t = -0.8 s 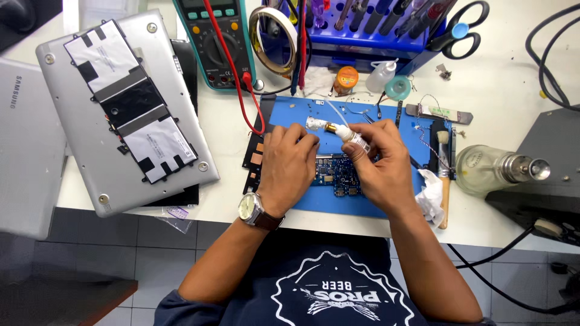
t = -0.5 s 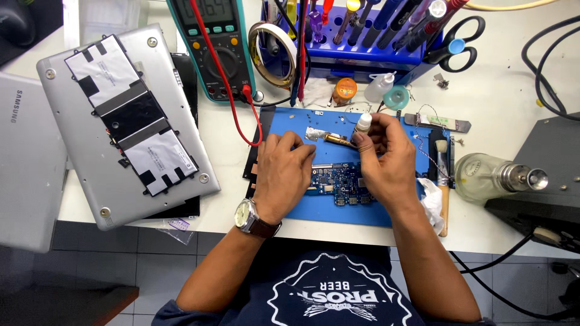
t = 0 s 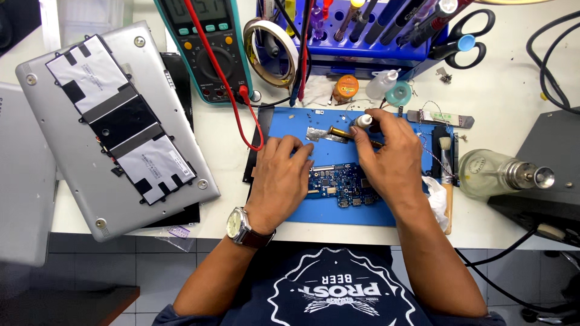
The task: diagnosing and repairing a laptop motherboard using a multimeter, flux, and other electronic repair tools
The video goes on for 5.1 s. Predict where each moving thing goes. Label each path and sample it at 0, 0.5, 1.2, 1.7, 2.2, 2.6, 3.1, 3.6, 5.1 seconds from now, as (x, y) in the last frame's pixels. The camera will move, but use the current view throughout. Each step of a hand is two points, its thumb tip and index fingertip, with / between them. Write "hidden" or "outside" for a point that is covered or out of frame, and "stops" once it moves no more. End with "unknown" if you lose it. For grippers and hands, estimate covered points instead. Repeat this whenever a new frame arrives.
dark blue tweezers: hidden (387, 134) (431, 127) (351, 181) (283, 151) (291, 145) (299, 153) (274, 144) (285, 155)
left hand: (309, 160)/(312, 147) (328, 166)/(331, 154) (369, 206)/(370, 190) (335, 182)/(339, 164) (298, 158)/(301, 143) (300, 155)/(304, 143) (314, 162)/(328, 150) (291, 151)/(305, 141) (307, 161)/(314, 149)
right hand: (354, 125)/(367, 108) (388, 149)/(394, 141) (440, 162)/(440, 156) (375, 188)/(372, 188) (390, 173)/(399, 159) (391, 169)/(396, 159) (346, 164)/(338, 157) (389, 154)/(382, 166) (365, 163)/(363, 172)

